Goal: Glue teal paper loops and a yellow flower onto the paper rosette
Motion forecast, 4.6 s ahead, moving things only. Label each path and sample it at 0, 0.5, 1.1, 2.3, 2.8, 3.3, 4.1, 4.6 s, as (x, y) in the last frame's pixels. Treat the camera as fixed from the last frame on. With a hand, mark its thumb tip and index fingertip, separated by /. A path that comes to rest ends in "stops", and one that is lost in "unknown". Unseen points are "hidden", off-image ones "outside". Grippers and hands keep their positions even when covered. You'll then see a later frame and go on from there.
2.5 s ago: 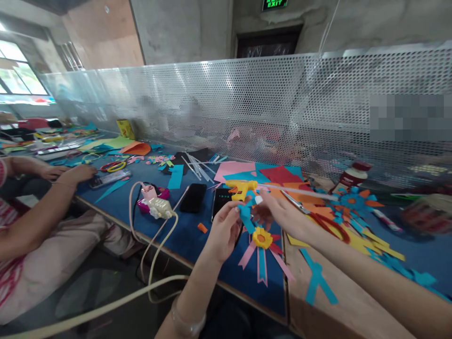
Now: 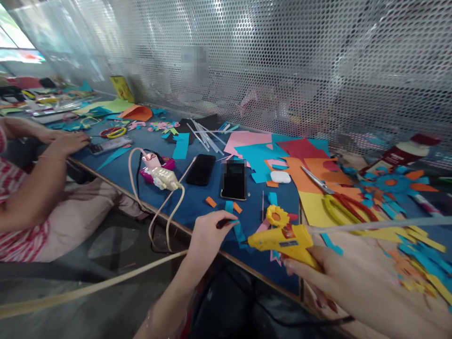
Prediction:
yellow hot glue gun: (290, 244) (287, 248) (287, 249) hidden (230, 137) (164, 145) (172, 148) (172, 148)
teal paper strip loop: (239, 233) (240, 234) (240, 235) (238, 238) (207, 234) (207, 216) (264, 223) (272, 221)
left hand: (236, 223)/(240, 222) (233, 223)/(244, 221) (233, 224)/(244, 221) (231, 223)/(241, 222) (198, 217)/(202, 209) (196, 208)/(203, 201) (256, 219)/(263, 210) (266, 223)/(265, 223)
right hand: (286, 257)/(324, 279) (285, 260)/(315, 276) (279, 261)/(295, 271) unknown

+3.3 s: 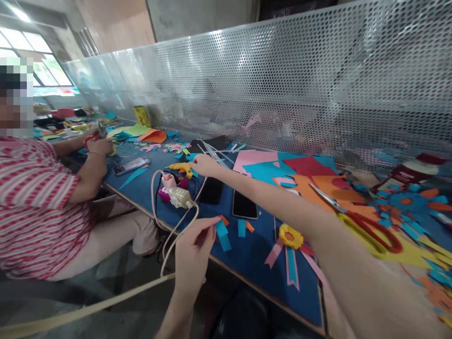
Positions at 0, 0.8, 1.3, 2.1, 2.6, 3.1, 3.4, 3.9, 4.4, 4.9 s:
teal paper strip loop: (223, 235) (278, 243) (286, 242) (293, 241) (294, 240) (294, 239) (294, 238) (294, 238) (302, 243) (308, 249)
left hand: (213, 227)/(219, 220) (270, 239)/(276, 230) (280, 244)/(278, 243) (284, 238)/(285, 236) (286, 238)/(286, 236) (286, 237)/(285, 234) (287, 238)/(285, 234) (287, 236)/(286, 233) (294, 242)/(294, 239) (296, 246)/(302, 243)
right hand: (189, 163)/(195, 174) (283, 239)/(284, 244) (293, 238)/(292, 241) (301, 245)/(304, 255) (298, 246)/(303, 253) (300, 248)/(305, 252) (299, 247)/(304, 250) (300, 245)/(302, 240) (304, 255)/(301, 254) (305, 261)/(302, 259)

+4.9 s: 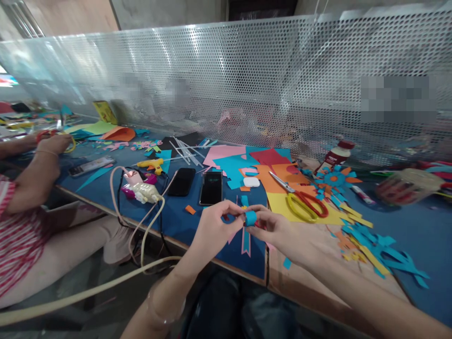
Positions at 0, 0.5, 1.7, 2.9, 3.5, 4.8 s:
teal paper strip loop: (250, 218) (255, 223) (246, 218) (265, 234) (269, 249) (223, 216)
left hand: (242, 218)/(246, 215) (246, 221)/(250, 220) (238, 214)/(240, 205) (244, 234)/(249, 237) (251, 240)/(256, 240) (214, 225)/(215, 215)
right hand: (247, 228)/(247, 228) (251, 233)/(251, 234) (248, 224)/(253, 229) (262, 235)/(258, 229) (260, 245)/(265, 239) (228, 214)/(230, 213)

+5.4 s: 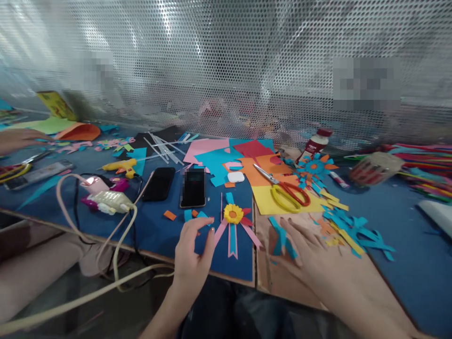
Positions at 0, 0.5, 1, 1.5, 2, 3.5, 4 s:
teal paper strip loop: (280, 243) (285, 235) (264, 231) (264, 227) (221, 213) (152, 213) (157, 206)
small orange paper piece: (195, 214) (195, 214) (195, 214) (195, 214) (195, 214) (195, 214) (188, 207)
left hand: (210, 231)/(213, 222) (228, 234)/(233, 228) (254, 233)/(251, 215) (257, 235)/(255, 231) (216, 220)/(211, 208) (155, 221)/(147, 219) (158, 215)/(153, 212)
right hand: (280, 249)/(281, 222) (284, 237)/(279, 223) (260, 232)/(256, 221) (256, 230)/(253, 219) (260, 213)/(253, 206) (193, 216)/(198, 209) (188, 209)/(189, 207)

